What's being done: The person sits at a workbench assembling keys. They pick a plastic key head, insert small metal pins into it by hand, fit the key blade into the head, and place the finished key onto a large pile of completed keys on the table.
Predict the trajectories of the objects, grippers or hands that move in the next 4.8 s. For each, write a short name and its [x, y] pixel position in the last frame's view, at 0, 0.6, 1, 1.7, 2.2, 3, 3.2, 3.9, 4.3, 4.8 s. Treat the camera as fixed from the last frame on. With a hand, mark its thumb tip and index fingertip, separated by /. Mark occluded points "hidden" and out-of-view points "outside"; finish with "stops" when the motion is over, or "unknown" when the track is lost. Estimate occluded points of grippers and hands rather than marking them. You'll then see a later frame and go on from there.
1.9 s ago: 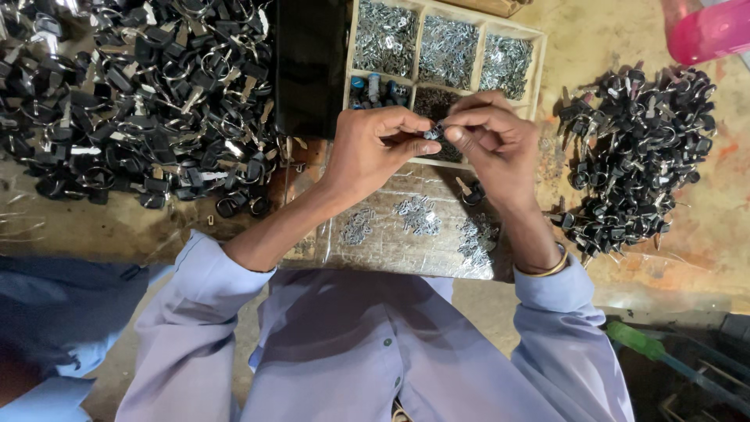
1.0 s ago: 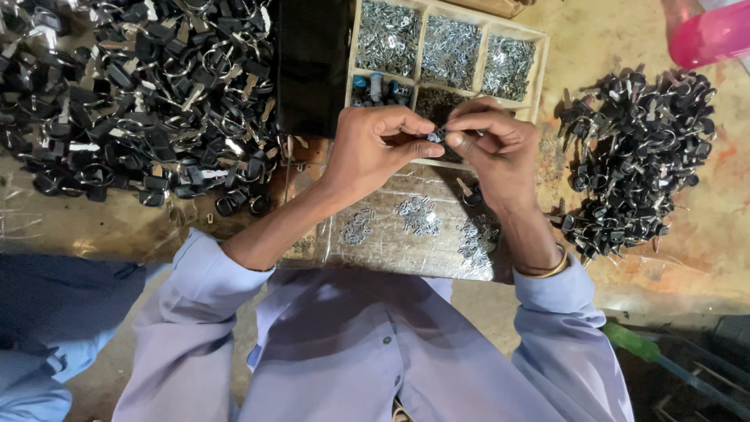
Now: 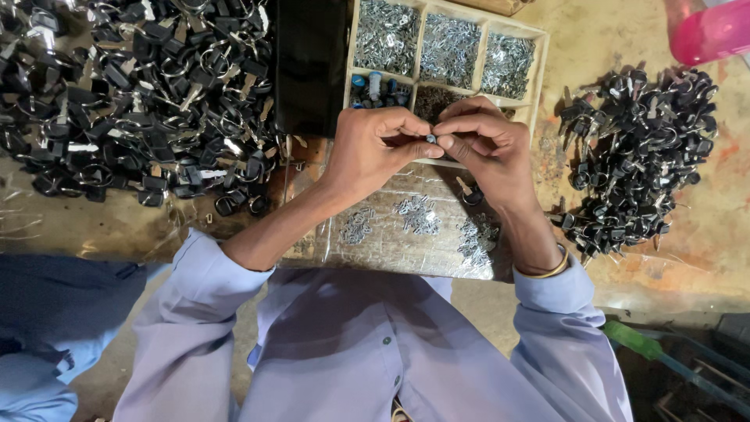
left hand: [435, 147]/[433, 131] [432, 143]/[431, 126] [430, 142]/[430, 123] [430, 139]/[428, 127] [426, 138]/[424, 127] stops
right hand: [441, 143]/[441, 127] [451, 134]/[448, 125] [446, 133]/[444, 122] [456, 122]/[454, 105] [454, 130]/[454, 119] [446, 130]/[446, 119] [447, 128]/[446, 117] [451, 132]/[445, 122] [494, 128]/[498, 112] [462, 210]/[464, 191]

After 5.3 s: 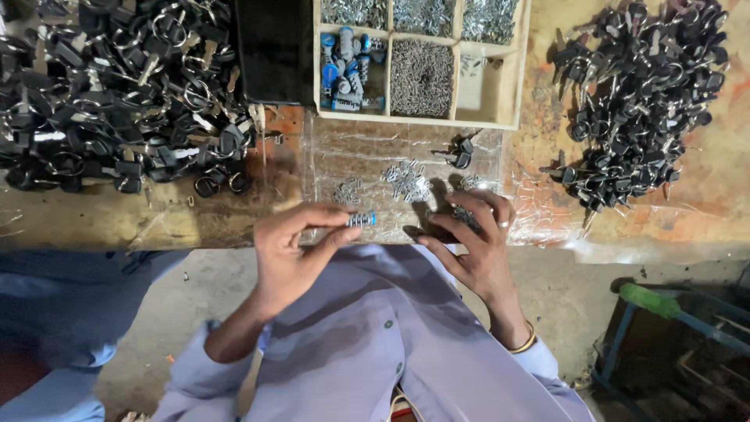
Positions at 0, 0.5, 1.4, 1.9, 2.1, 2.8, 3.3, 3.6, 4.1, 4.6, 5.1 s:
small metal lock cylinder with blue cap: [362, 219] [379, 249] [383, 235] [390, 239] [393, 238] [384, 238] [388, 236] [389, 237] [357, 233] [383, 235] [388, 235]
left hand: [353, 229]/[346, 216] [371, 259]/[366, 240] [374, 247]/[369, 234] [383, 252]/[378, 240] [384, 252]/[380, 240] [379, 249]/[371, 235] [384, 247]/[375, 234] [380, 248]/[375, 236] [354, 247]/[345, 235] [376, 246]/[370, 232] [376, 247]/[376, 237]
right hand: [421, 241]/[435, 217] [413, 255]/[440, 212] [394, 243]/[399, 222] [405, 249]/[414, 236] [401, 250]/[410, 233] [427, 253]/[422, 245] [401, 240]/[406, 234] [398, 247]/[403, 236] [381, 236]/[387, 210] [404, 240]/[408, 233] [397, 245]/[406, 233]

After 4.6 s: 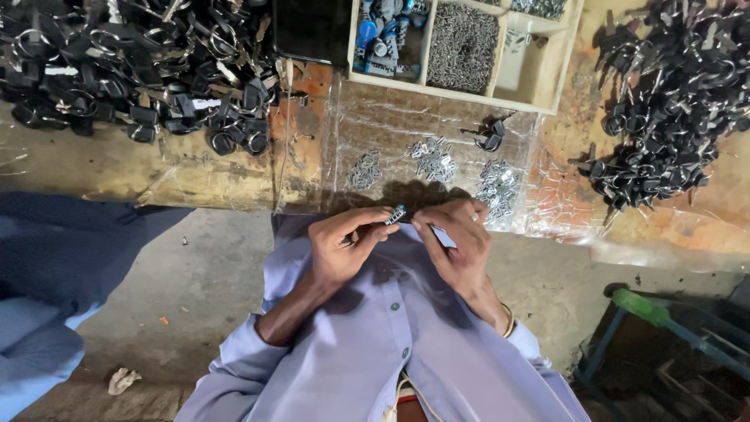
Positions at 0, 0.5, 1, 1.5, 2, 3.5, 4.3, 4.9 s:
left hand: [387, 227]/[383, 212] [387, 228]/[389, 218] [389, 230]/[387, 218] [385, 229]/[384, 217] [389, 231]/[387, 217] [402, 232]/[395, 218] [399, 234]/[396, 220] [396, 233]/[392, 218]
right hand: [417, 223]/[421, 216] [409, 227]/[420, 216] [447, 221]/[467, 197] [442, 231]/[475, 194] [442, 242]/[443, 235] [418, 235]/[424, 226] [472, 190]/[484, 166] [441, 201]/[473, 165]

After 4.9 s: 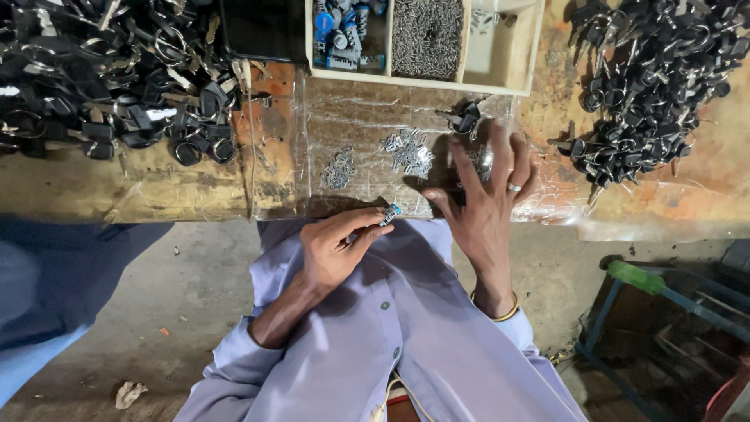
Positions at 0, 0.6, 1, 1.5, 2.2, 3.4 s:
black-headed keys on a ring: [465, 117] [465, 117] [465, 117] [465, 117] [469, 203] [440, 214]
left hand: [382, 227]/[376, 213] [382, 226]/[375, 211] [381, 225]/[377, 212] [386, 241]/[390, 229] [379, 221]/[366, 216] [370, 219]/[332, 219]
right hand: [425, 191]/[454, 152] [426, 231]/[426, 225] [398, 227]/[407, 218] [394, 247]/[403, 221] [462, 203]/[471, 192] [425, 216]/[428, 205]

